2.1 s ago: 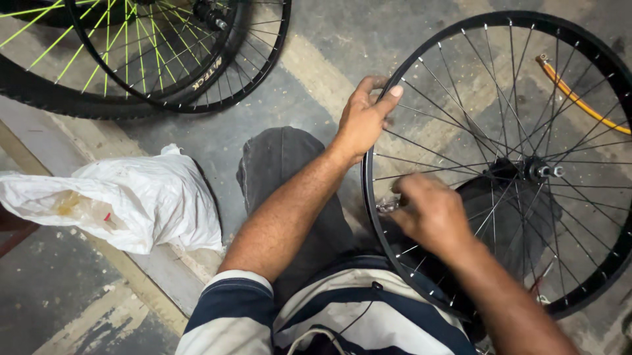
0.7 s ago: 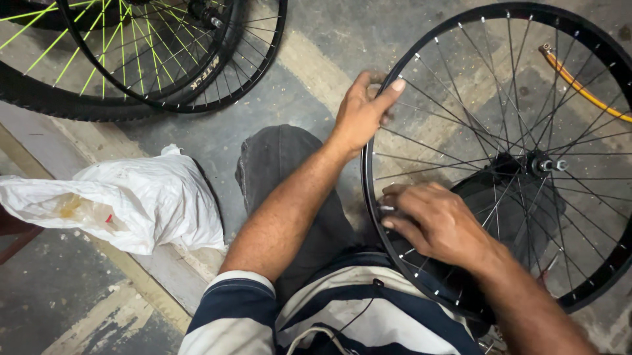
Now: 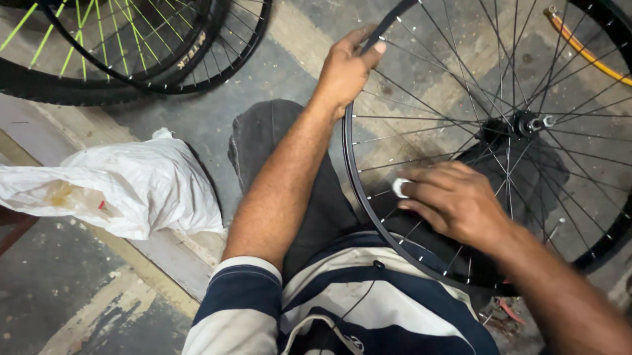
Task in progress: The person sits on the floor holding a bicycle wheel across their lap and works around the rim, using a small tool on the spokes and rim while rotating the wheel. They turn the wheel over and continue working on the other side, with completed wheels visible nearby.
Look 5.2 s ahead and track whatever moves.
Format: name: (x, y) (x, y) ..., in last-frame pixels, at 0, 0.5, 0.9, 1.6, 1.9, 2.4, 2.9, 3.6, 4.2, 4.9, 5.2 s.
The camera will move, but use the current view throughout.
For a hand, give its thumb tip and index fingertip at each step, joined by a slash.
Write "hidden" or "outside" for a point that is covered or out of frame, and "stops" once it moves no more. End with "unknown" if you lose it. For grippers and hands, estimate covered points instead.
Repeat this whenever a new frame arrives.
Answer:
small round silver spoke wrench: (402, 187) (377, 195) (381, 194) (380, 199) (378, 194) (380, 194) (384, 195) (382, 196) (384, 193) (381, 192) (402, 185)
right hand: (407, 211)/(406, 193) (385, 207)/(381, 191) (386, 209)/(385, 191) (388, 210)/(380, 189) (387, 205)/(378, 175) (389, 206)/(384, 177) (386, 212)/(387, 195) (389, 206)/(385, 188) (390, 210)/(380, 183) (387, 213)/(386, 202) (404, 207)/(406, 192)

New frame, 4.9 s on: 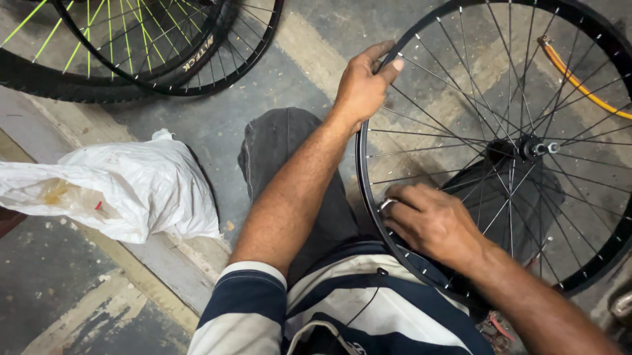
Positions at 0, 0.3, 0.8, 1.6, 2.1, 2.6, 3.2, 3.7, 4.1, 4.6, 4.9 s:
small round silver spoke wrench: (387, 205) (408, 199) (421, 183) (387, 167) stops
left hand: (401, 64)/(393, 43) (402, 64)/(394, 44) (399, 66)/(392, 46) (406, 74)/(392, 54) stops
right hand: (392, 226)/(392, 215) (409, 220)/(412, 206) (418, 199)/(426, 183) (389, 178)/(390, 152) (387, 182)/(385, 155) (380, 182)/(385, 166) (385, 183)/(383, 156) (383, 181)/(386, 163) (383, 187)/(380, 154) (383, 184)/(386, 160) (382, 184)/(391, 172)

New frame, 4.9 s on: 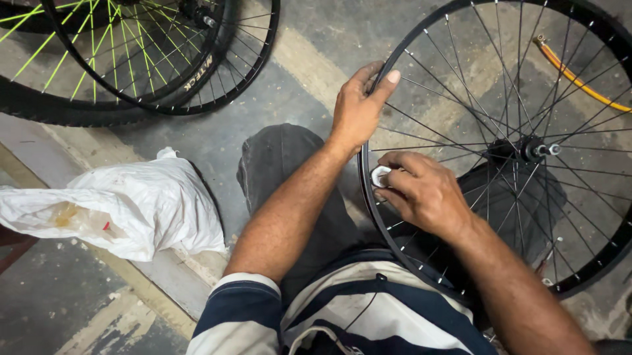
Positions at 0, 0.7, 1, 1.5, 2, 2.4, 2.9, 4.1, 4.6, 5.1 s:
small round silver spoke wrench: (381, 177) (378, 175) (397, 174) (391, 226) (396, 222) (390, 222) (391, 221) (431, 213) (410, 181) (373, 178)
right hand: (380, 194)/(389, 182) (382, 177)/(384, 167) (403, 187)/(401, 171) (392, 225)/(394, 218) (399, 218)/(395, 212) (396, 220)/(398, 215) (396, 218)/(394, 213) (431, 235)/(431, 221) (408, 196)/(410, 181) (373, 177)/(374, 168)

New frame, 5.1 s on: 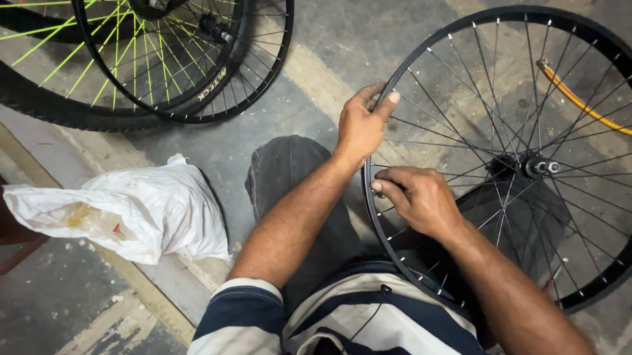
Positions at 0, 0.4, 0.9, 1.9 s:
right hand: (378, 189)/(380, 181) (383, 201)/(390, 175) stops

